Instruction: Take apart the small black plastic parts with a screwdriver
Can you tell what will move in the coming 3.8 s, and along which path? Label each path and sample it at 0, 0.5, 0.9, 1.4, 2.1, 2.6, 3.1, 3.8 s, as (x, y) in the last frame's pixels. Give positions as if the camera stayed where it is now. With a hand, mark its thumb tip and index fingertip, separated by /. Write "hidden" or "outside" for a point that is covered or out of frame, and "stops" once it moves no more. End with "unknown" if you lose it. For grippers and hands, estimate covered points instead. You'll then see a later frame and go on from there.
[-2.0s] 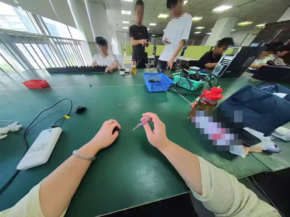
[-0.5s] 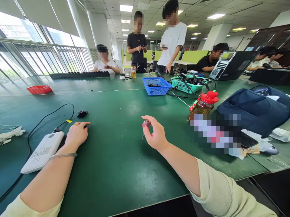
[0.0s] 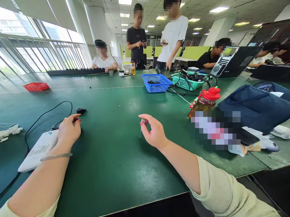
left hand: (79, 119)/(80, 115) (74, 120)/(73, 116) (74, 123)/(76, 121) (77, 125)/(77, 125) (79, 126)/(76, 126) (77, 127)/(64, 129) (74, 132)/(61, 128) (73, 120)/(69, 124)

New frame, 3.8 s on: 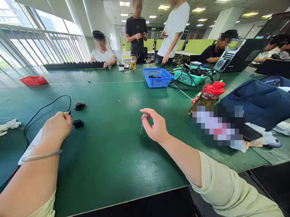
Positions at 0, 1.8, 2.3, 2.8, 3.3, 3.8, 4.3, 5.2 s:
small clear-handled screwdriver: (144, 121) (143, 121) (143, 121) (143, 119) (140, 117) (148, 116) (141, 119) (137, 122)
small black plastic part: (78, 124) hidden (78, 124) (102, 127) (128, 129) (134, 130) stops
right hand: (144, 117)/(139, 113) (144, 117)/(139, 113) (143, 117)/(139, 113) (143, 117)/(138, 112) (139, 120)/(135, 109) (145, 115)/(146, 103) (140, 120)/(139, 110) (139, 123)/(132, 116)

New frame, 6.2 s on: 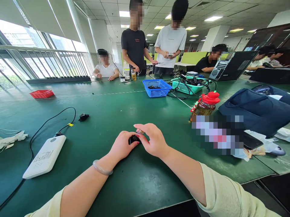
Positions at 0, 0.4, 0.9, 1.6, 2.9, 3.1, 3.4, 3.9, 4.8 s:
right hand: (140, 133)/(133, 127) (141, 131)/(136, 123) (143, 131)/(136, 124) (138, 134)/(133, 125) (141, 138)/(128, 136) (139, 138)/(128, 137) (139, 138)/(127, 135) (140, 137)/(128, 134) (141, 137)/(129, 133)

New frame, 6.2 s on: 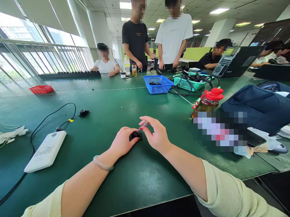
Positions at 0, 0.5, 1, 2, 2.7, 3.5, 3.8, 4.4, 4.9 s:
small clear-handled screwdriver: (143, 125) (145, 124) (145, 124) (147, 122) stops
right hand: (143, 125)/(139, 120) (144, 122)/(143, 118) (145, 122)/(145, 117) (146, 118)/(149, 114) (153, 113)/(152, 112) (152, 113)/(153, 115) (152, 112)/(153, 114) (151, 113)/(152, 113) (150, 114)/(152, 111)

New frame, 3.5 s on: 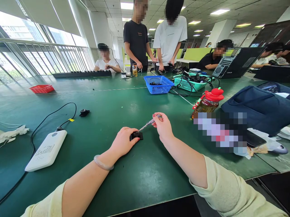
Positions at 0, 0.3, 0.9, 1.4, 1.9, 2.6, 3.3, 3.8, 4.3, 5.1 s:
small clear-handled screwdriver: (150, 122) (150, 122) (149, 121) (149, 121) (144, 124) (146, 123) (146, 124) (147, 123) (149, 121) (149, 125)
right hand: (152, 113)/(154, 115) (152, 112)/(153, 114) (151, 113)/(152, 113) (151, 114)/(153, 111) (144, 125)/(139, 118) (144, 123)/(144, 115) (146, 123)/(146, 117) (133, 146)/(128, 151) (149, 119)/(151, 110) (154, 122)/(148, 119)

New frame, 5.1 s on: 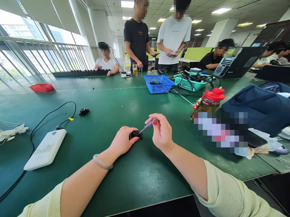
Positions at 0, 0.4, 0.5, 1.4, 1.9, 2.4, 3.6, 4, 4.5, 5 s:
small clear-handled screwdriver: (149, 124) (145, 125) (144, 125) (142, 126) (145, 125) (146, 131) (149, 134) stops
right hand: (154, 121)/(147, 118) (148, 124)/(141, 120) (146, 125)/(139, 120) (140, 128)/(138, 120) (145, 126)/(143, 121) (138, 131)/(139, 134) (140, 130)/(145, 139) stops

